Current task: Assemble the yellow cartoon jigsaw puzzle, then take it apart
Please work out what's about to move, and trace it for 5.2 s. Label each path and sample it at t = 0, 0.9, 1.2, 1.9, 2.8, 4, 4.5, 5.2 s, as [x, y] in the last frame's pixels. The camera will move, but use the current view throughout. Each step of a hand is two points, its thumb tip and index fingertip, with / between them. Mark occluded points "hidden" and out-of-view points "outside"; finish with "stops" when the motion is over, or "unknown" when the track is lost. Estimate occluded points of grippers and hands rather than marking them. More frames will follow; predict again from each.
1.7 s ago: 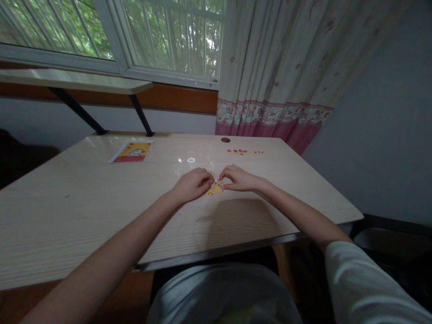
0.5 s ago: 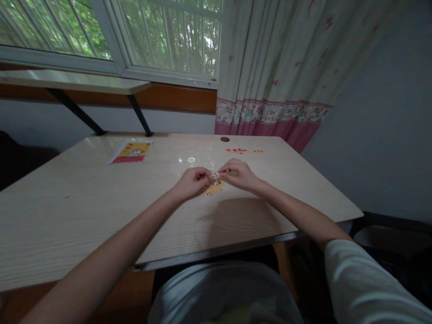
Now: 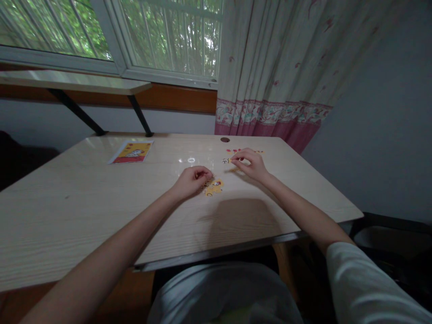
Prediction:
yellow and white puzzle piece with dark lines: [227, 161] [255, 168] stops
right hand: [232, 161]/[231, 162] [258, 168]/[259, 170] [258, 169]/[258, 170] [220, 187]/[217, 179] [227, 191]/[227, 181] [217, 182]/[217, 179] [218, 174]/[218, 172] [215, 181]/[217, 177]

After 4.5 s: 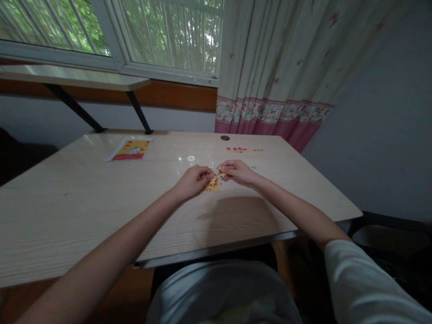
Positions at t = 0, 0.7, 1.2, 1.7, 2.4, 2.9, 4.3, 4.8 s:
yellow puzzle piece with red patch: [222, 175] [216, 176] [212, 176] [214, 174] [213, 174] [223, 161] [270, 153] [268, 151]
left hand: [213, 175]/[213, 179] [212, 177]/[215, 178] [207, 176]/[209, 179] [212, 176]/[213, 178] [212, 175]/[211, 177] [213, 172]/[211, 175] [209, 205]/[199, 200] [210, 201]/[203, 200]
right hand: [218, 172]/[218, 170] [216, 179]/[218, 175] [217, 177]/[215, 171] [216, 176]/[215, 171] [218, 173]/[216, 173] [227, 164]/[226, 164] [273, 154]/[271, 153] [271, 155]/[267, 152]

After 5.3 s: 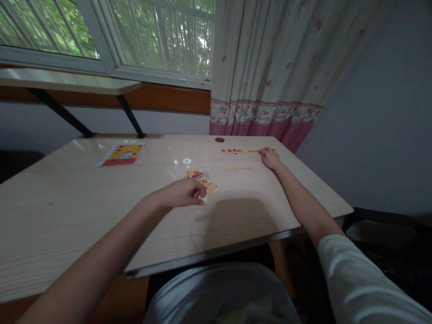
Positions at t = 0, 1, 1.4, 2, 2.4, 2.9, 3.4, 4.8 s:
yellow puzzle piece: hidden [208, 179] [207, 176] [218, 166] [245, 159] [256, 167] stops
left hand: [205, 204]/[200, 203] [205, 179]/[203, 183] [205, 179]/[204, 183] [200, 176]/[200, 178] [200, 179]/[201, 180] [200, 180]/[201, 182] [201, 181]/[202, 181] [205, 190]/[207, 188]
right hand: [262, 154]/[258, 151] [212, 179]/[212, 180] [210, 178]/[210, 178] [222, 168]/[221, 168] [248, 160]/[248, 162] [261, 168]/[261, 170] [261, 167]/[260, 168] [216, 191]/[215, 186]

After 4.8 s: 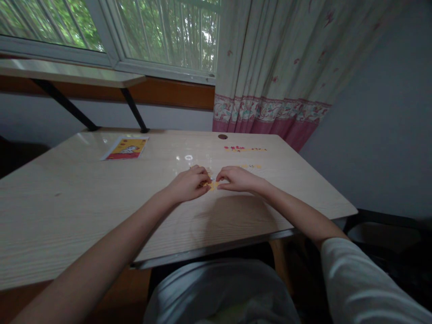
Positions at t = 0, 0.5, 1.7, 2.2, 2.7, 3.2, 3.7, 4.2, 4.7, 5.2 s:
yellow puzzle piece with small dark mark: [215, 185] [219, 184] [217, 185] [216, 186] [214, 176] [223, 161] [230, 153] [266, 165] stops
left hand: [208, 187]/[210, 184] [208, 187]/[210, 185] [214, 186]/[215, 186] [215, 185]/[214, 188] [212, 174]/[212, 178] [209, 179]/[212, 181] [210, 187]/[214, 185] stops
right hand: [219, 188]/[217, 183] [222, 187]/[221, 182] [223, 186]/[219, 183] [218, 185]/[218, 184] [217, 175]/[216, 176] [228, 160]/[227, 161] [235, 154]/[234, 154] [269, 164]/[271, 166] [269, 169]/[271, 169] [251, 164]/[251, 165]

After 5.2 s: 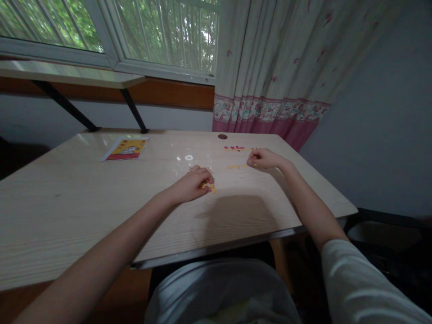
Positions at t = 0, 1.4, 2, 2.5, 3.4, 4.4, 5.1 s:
yellow puzzle piece: hidden [221, 190] [222, 189] [212, 174] [227, 155] [249, 149] [272, 167]
yellow puzzle piece: hidden hidden hidden hidden [211, 187] [214, 177] [207, 171]
left hand: [210, 188]/[211, 186] [213, 187]/[213, 189] [212, 181]/[210, 184] [213, 178]/[212, 181] [209, 188]/[212, 184] [215, 180]/[215, 178] [211, 170]/[207, 168]
right hand: [251, 164]/[251, 165] [224, 194]/[220, 190] [225, 193]/[221, 190] [214, 175]/[214, 173] [231, 156]/[231, 157] [253, 149]/[253, 150] [275, 168]/[275, 168]

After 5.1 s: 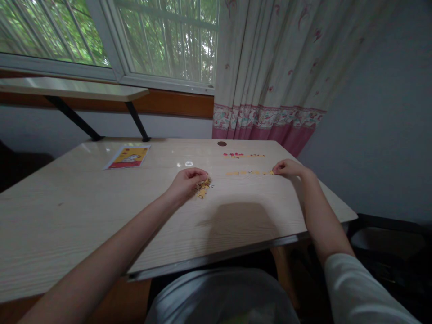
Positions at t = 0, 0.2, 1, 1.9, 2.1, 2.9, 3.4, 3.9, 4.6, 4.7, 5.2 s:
yellow puzzle piece: [207, 178] [205, 178] [215, 181] [233, 167] [246, 160] [278, 173] stops
left hand: [210, 177]/[207, 175] [210, 176]/[206, 175] [213, 182]/[209, 181] [202, 173]/[199, 173] [197, 172]/[196, 173] [188, 176]/[188, 176] [192, 177]/[192, 175] [200, 179]/[201, 177] [200, 180]/[201, 180] stops
right hand: [274, 174]/[274, 173] [271, 170]/[272, 171] [220, 183]/[220, 183] [238, 167]/[236, 167] [251, 160]/[249, 160] [280, 175]/[283, 176] [269, 165]/[268, 167] [233, 182]/[231, 184] [229, 187]/[226, 189] stops

